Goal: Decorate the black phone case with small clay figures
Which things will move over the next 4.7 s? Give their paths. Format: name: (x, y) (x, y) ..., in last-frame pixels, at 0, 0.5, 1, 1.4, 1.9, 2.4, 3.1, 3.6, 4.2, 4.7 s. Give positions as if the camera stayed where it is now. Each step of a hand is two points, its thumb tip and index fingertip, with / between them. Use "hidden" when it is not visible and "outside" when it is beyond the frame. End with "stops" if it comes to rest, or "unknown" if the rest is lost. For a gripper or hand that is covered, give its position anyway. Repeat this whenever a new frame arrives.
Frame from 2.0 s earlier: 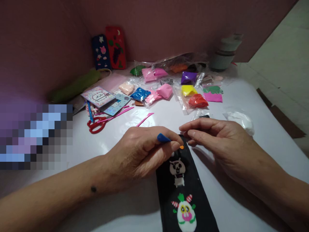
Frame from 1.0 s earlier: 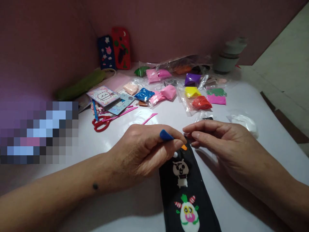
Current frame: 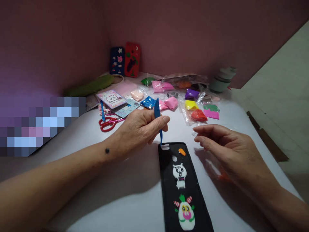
blue plastic sculpting tool: (158, 117) (159, 119) (159, 126) (159, 121) (168, 141) (169, 144) stops
left hand: (170, 118)/(165, 135) (172, 120)/(168, 136) (168, 128)/(159, 141) (173, 123)/(165, 135) (180, 151)/(179, 153) (182, 151)/(181, 154) stops
right hand: (195, 136)/(193, 132) (198, 142)/(191, 136) (209, 129)/(203, 124) (199, 141)/(192, 138) (193, 147)/(188, 148) (193, 148)/(188, 150) (193, 147)/(186, 147) (193, 147)/(186, 147) (194, 147)/(182, 141) (198, 157)/(177, 142)

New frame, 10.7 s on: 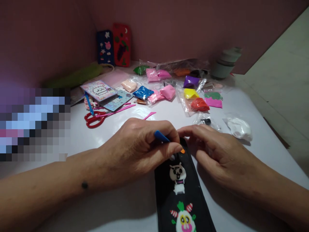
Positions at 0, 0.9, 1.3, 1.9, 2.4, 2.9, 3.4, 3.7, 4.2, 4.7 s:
blue plastic sculpting tool: (162, 137) (163, 139) (163, 140) (157, 132) (155, 123) (152, 127) (151, 127) (151, 127) (149, 125) (145, 120)
bag of white clay: (239, 128) (239, 128) (239, 128) (239, 128) (239, 128) (239, 128) (243, 115) (240, 117) hidden hidden
left hand: (177, 144)/(176, 149) (176, 147)/(176, 151) (176, 149)/(176, 152) (177, 141)/(173, 144) (154, 125)/(159, 128) (148, 117)/(156, 121) (147, 116)/(158, 119) (147, 116)/(158, 119) (160, 115)/(170, 115) (194, 158)/(206, 164)
right hand: (200, 150)/(177, 139) (200, 150)/(177, 138) (199, 150)/(177, 138) (197, 146)/(178, 136) (224, 114)/(216, 115) (240, 116)/(235, 112) (237, 126)/(223, 114) (226, 120)/(226, 116) (233, 143)/(214, 99) (213, 167)/(202, 149)

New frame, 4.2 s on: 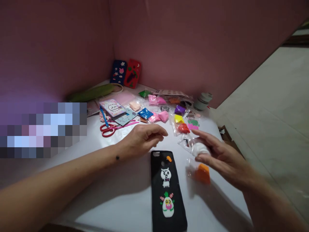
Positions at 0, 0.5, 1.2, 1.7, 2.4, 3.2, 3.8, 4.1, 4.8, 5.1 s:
bag of white clay: (199, 150) (186, 166) (181, 168) (181, 167) (206, 147) (209, 146) (210, 149) stops
left hand: (162, 136)/(167, 136) (178, 159)/(182, 162) (174, 162)/(175, 167) (173, 160)/(176, 165) (176, 147)/(172, 152) (175, 147)/(168, 150) (171, 140)/(164, 148) (173, 144)/(170, 150) (178, 162)/(182, 165) (179, 165)/(181, 165)
right hand: (196, 155)/(190, 131) (186, 167)/(181, 156) (182, 171)/(176, 161) (183, 171)/(176, 160) (202, 145)/(205, 132) (206, 143)/(208, 141) (206, 141)/(209, 140) (207, 146)/(199, 146) (183, 164)/(178, 169) (182, 165)/(178, 166)

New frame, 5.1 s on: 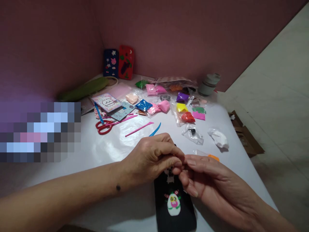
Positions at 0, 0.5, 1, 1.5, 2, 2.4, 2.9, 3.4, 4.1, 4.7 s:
blue plastic sculpting tool: (155, 131) (155, 131) (155, 131) (157, 132) (156, 134) (157, 132) (167, 136) (167, 140) stops
left hand: (182, 160)/(185, 159) (180, 158)/(187, 157) (163, 126)/(166, 126) (150, 136)/(151, 137) (146, 137)/(146, 137) (158, 128)/(164, 128) (181, 139)/(184, 142) (183, 145)/(184, 151) (185, 144)/(186, 152) (185, 145)/(185, 153)
right hand: (186, 160)/(180, 162) (181, 157)/(180, 161) (187, 149)/(185, 152) (200, 142)/(199, 140) (201, 142)/(198, 142) (195, 145)/(193, 144) (192, 144)/(186, 145) (189, 146)/(185, 154) stops

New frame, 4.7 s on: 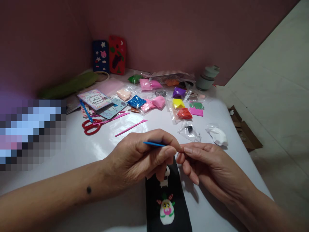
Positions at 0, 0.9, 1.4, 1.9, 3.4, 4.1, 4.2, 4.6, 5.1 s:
left hand: (177, 148)/(177, 157) (169, 151)/(166, 161) (167, 149)/(167, 159) (168, 149)/(168, 159) stops
right hand: (181, 148)/(178, 157) (183, 150)/(177, 150) (183, 151)/(175, 152) stops

